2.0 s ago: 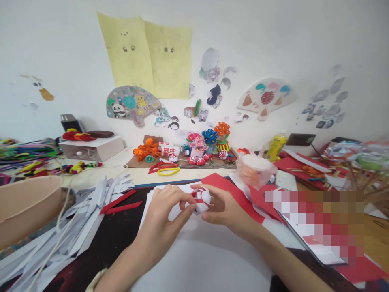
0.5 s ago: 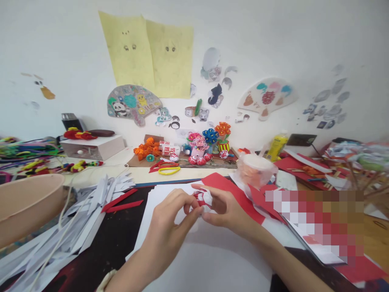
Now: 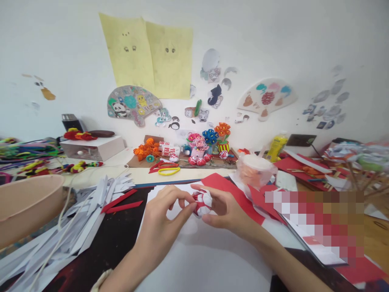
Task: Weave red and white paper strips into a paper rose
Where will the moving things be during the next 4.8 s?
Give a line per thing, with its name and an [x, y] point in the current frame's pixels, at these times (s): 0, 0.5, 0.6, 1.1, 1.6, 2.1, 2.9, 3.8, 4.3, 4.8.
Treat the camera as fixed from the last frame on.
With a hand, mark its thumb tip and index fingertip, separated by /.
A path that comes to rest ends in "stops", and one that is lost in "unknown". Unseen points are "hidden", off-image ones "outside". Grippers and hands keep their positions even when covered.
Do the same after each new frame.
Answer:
left hand: [194, 203]/[194, 207] [190, 206]/[192, 210] [192, 206]/[193, 211] [202, 205]/[196, 212] [197, 205]/[196, 214] [195, 205]/[196, 210] [194, 208]/[197, 213] [194, 206]/[195, 213] [197, 206]/[198, 214] [195, 205]/[195, 216]
right hand: [201, 220]/[191, 187] [201, 222]/[191, 187] [201, 222]/[191, 187] [201, 225]/[191, 188] [201, 224]/[191, 188] [202, 217]/[193, 184] [197, 212]/[192, 184] [197, 211]/[194, 181] [197, 216]/[194, 181] [199, 216]/[194, 182]

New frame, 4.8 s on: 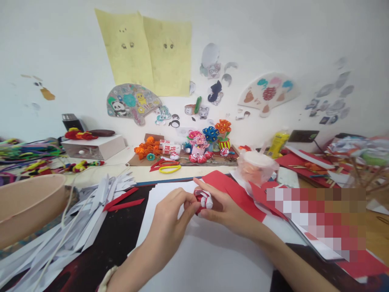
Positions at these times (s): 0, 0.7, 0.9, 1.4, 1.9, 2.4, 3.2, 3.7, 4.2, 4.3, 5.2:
left hand: [196, 202]/[195, 213] [196, 204]/[199, 206] [194, 206]/[199, 209] [196, 204]/[199, 206] [191, 206]/[202, 208] [198, 206]/[198, 214] [198, 205]/[196, 214] [195, 203]/[196, 206] [193, 205]/[197, 208] stops
right hand: [199, 213]/[195, 180] [206, 201]/[196, 176] [208, 198]/[193, 184] [202, 207]/[191, 185] [201, 207]/[191, 186] [202, 220]/[190, 187] [199, 219]/[188, 189] [209, 194]/[195, 181] [202, 217]/[191, 187] stops

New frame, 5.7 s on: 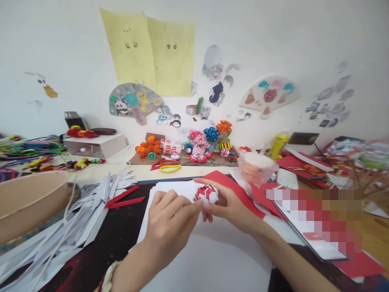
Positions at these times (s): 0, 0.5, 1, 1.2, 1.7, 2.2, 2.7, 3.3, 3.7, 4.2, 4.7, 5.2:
red and white paper rose: [207, 195] [206, 199] [206, 200] [207, 198] [207, 199] [207, 200] [209, 199] [207, 201] stops
left hand: [197, 204]/[201, 210] [202, 199]/[202, 211] [206, 207]/[200, 214] [205, 208]/[201, 214] [203, 209]/[204, 219] [202, 208]/[204, 212] [200, 207]/[204, 209] [199, 206]/[200, 212] [200, 204]/[201, 209] [201, 209]/[202, 214] [197, 203]/[198, 206] [197, 205]/[199, 211]
right hand: [201, 206]/[194, 182] [201, 217]/[192, 187] [202, 218]/[192, 185] [203, 217]/[193, 183] [204, 217]/[193, 183] [207, 220]/[193, 183] [205, 210]/[193, 182] [202, 216]/[191, 184] [203, 218]/[193, 183] stops

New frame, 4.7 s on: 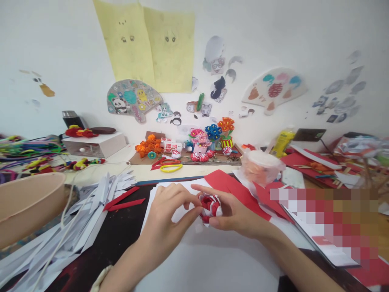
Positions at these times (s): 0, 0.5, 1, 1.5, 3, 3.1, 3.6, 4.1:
left hand: [199, 207]/[201, 211] [199, 209]/[201, 215] [203, 208]/[202, 215] [204, 212]/[202, 220] [201, 214]/[199, 224] [201, 212]/[199, 221] [196, 207]/[199, 210] [195, 206]/[199, 212]
right hand: [207, 225]/[193, 187] [205, 225]/[192, 187] [206, 227]/[192, 187] [204, 231]/[191, 189] [212, 234]/[192, 193] [212, 231]/[193, 191] [206, 229]/[197, 191] [205, 228]/[196, 192]

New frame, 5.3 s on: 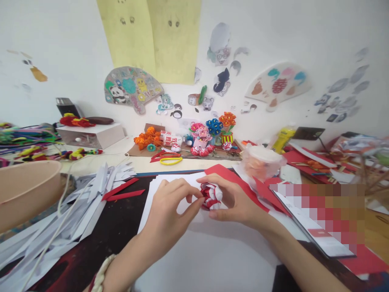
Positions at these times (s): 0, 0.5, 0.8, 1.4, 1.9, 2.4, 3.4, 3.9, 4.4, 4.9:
left hand: [197, 198]/[200, 202] [197, 198]/[199, 205] [195, 196]/[198, 202] [198, 198]/[200, 205] [200, 199]/[203, 206] [199, 197]/[202, 205] [199, 199]/[203, 206] [202, 201]/[206, 210] [203, 203]/[207, 212] [201, 201]/[202, 213]

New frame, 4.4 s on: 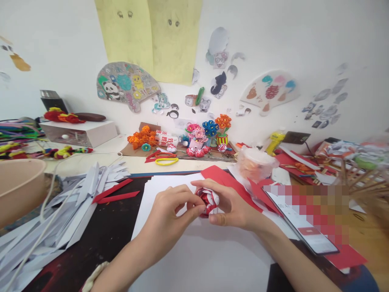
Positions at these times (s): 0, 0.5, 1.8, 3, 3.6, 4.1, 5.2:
red and white paper rose: [208, 201] [208, 202] [208, 195] stops
left hand: [202, 204]/[205, 213] [199, 203]/[200, 215] [196, 196]/[198, 203] [198, 202]/[200, 208] [195, 199]/[197, 207] [198, 198]/[197, 207] [202, 204]/[207, 212]
right hand: [210, 227]/[193, 184] [209, 226]/[193, 183] [213, 213]/[198, 175] [209, 204]/[195, 178] [203, 206]/[193, 181] stops

